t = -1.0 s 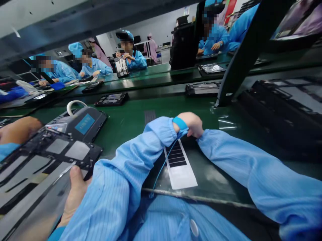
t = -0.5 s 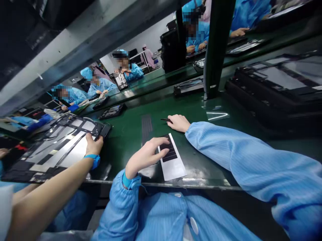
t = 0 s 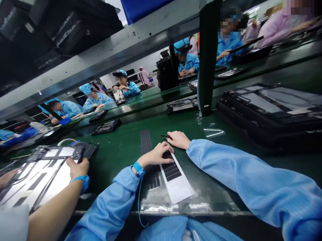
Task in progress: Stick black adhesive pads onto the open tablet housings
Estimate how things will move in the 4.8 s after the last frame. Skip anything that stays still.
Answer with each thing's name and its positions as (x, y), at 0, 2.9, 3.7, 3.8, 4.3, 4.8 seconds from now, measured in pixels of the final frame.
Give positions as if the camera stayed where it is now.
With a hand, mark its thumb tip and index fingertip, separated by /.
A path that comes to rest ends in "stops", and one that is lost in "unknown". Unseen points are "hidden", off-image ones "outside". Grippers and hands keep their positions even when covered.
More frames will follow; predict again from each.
black tweezers: (167, 137) hidden (186, 154) (186, 158) (183, 157) (200, 142)
open black tablet housing: (269, 102) hidden (206, 160) stops
left hand: (173, 162)/(174, 155) (171, 168)/(170, 159) (177, 171)/(172, 159) (177, 171)/(171, 159) (178, 172)/(171, 160) (185, 152)/(177, 156)

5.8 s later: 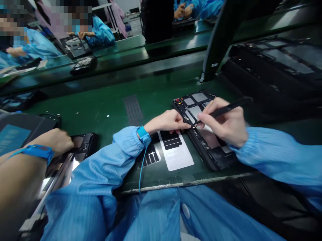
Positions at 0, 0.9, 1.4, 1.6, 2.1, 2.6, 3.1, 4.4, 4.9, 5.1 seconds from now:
black tweezers: (221, 111) (145, 118) (159, 87) (198, 96) (193, 104) (194, 102) (195, 100) (224, 81) (223, 92) (221, 97)
open black tablet housing: (209, 129) (209, 129) (209, 129) (209, 129) (209, 129) (209, 129) (209, 129) (215, 127) (202, 109) (158, 75)
left hand: (190, 125)/(177, 130) (141, 128)/(144, 125) (143, 127)/(143, 119) (171, 118)/(166, 118) (183, 126)/(182, 126) (187, 135)/(188, 136) (189, 138)/(191, 138) (188, 112)/(176, 125) (194, 79)/(183, 82) (138, 66)/(136, 69)
right hand: (197, 117)/(204, 120) (138, 124)/(141, 125) (146, 98)/(151, 102) (185, 98)/(190, 103) (186, 104)/(190, 110) (186, 103)/(189, 109) (186, 102)/(190, 106) (212, 87)/(222, 95) (220, 84)/(224, 94) (212, 90)/(217, 100)

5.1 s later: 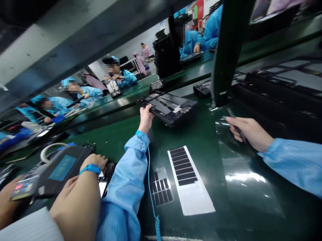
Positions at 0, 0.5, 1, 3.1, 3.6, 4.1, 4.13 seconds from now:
black tweezers: (236, 125) (231, 129) (232, 126) hidden (191, 132) (195, 135) (194, 135)
open black tablet housing: (169, 107) (148, 110) (129, 117) stops
white sheet of black adhesive strips: (189, 179) (189, 179) (188, 180) (195, 181) (191, 180) (183, 168) (183, 168)
left hand: (150, 105)/(149, 107) (147, 113)/(150, 114) (189, 164)/(182, 158) (191, 171)/(186, 159) (190, 165)/(183, 157) (180, 157)/(175, 151) (179, 155)/(174, 151)
right hand: (225, 119)/(234, 129) (219, 123)/(230, 133) (224, 128)/(237, 136) unknown

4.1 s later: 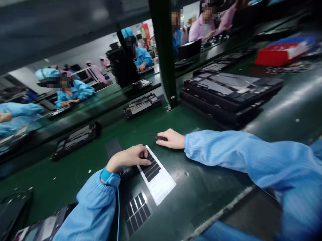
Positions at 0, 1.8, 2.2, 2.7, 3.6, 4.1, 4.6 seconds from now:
black tweezers: (159, 138) (185, 111) (199, 116) (158, 157) (175, 144) (176, 154) (151, 156)
open black tablet housing: (230, 86) (180, 137) (173, 153) stops
left hand: (149, 162)/(144, 159) (154, 185)/(154, 172) (149, 170)/(148, 165) (152, 172)/(149, 164) (155, 170)/(157, 164) (154, 173)/(160, 168) (126, 170)/(127, 169)
right hand: (157, 142)/(162, 143) (186, 120)/(190, 128) (188, 124)/(194, 127) (152, 169)/(154, 166) (163, 150)/(171, 156) (162, 160)/(169, 163) (140, 174)/(145, 171)

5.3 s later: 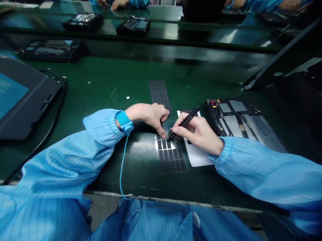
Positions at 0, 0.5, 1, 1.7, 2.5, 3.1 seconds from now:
black tweezers: (185, 122) (190, 116) (236, 109) (232, 110) (237, 107) hidden
open black tablet housing: (241, 127) (241, 127) (241, 127) (241, 127) (241, 127) (240, 140)
left hand: (163, 137)/(161, 123) (164, 136)/(160, 122) (219, 146)/(216, 142) (208, 150)/(211, 153) (208, 152)/(214, 155) (234, 128)/(212, 128)
right hand: (171, 129)/(173, 132) (181, 118)/(184, 121) (227, 113)/(230, 121) (227, 109)/(220, 113) (231, 106)/(225, 109) (266, 102)/(279, 108)

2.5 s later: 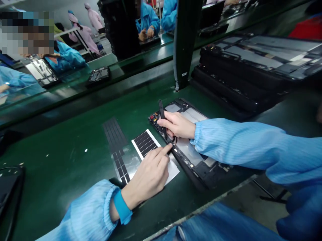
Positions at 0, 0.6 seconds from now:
left hand: (164, 166)/(170, 166) (171, 134)/(161, 141)
right hand: (157, 120)/(158, 123) (184, 101)/(194, 101)

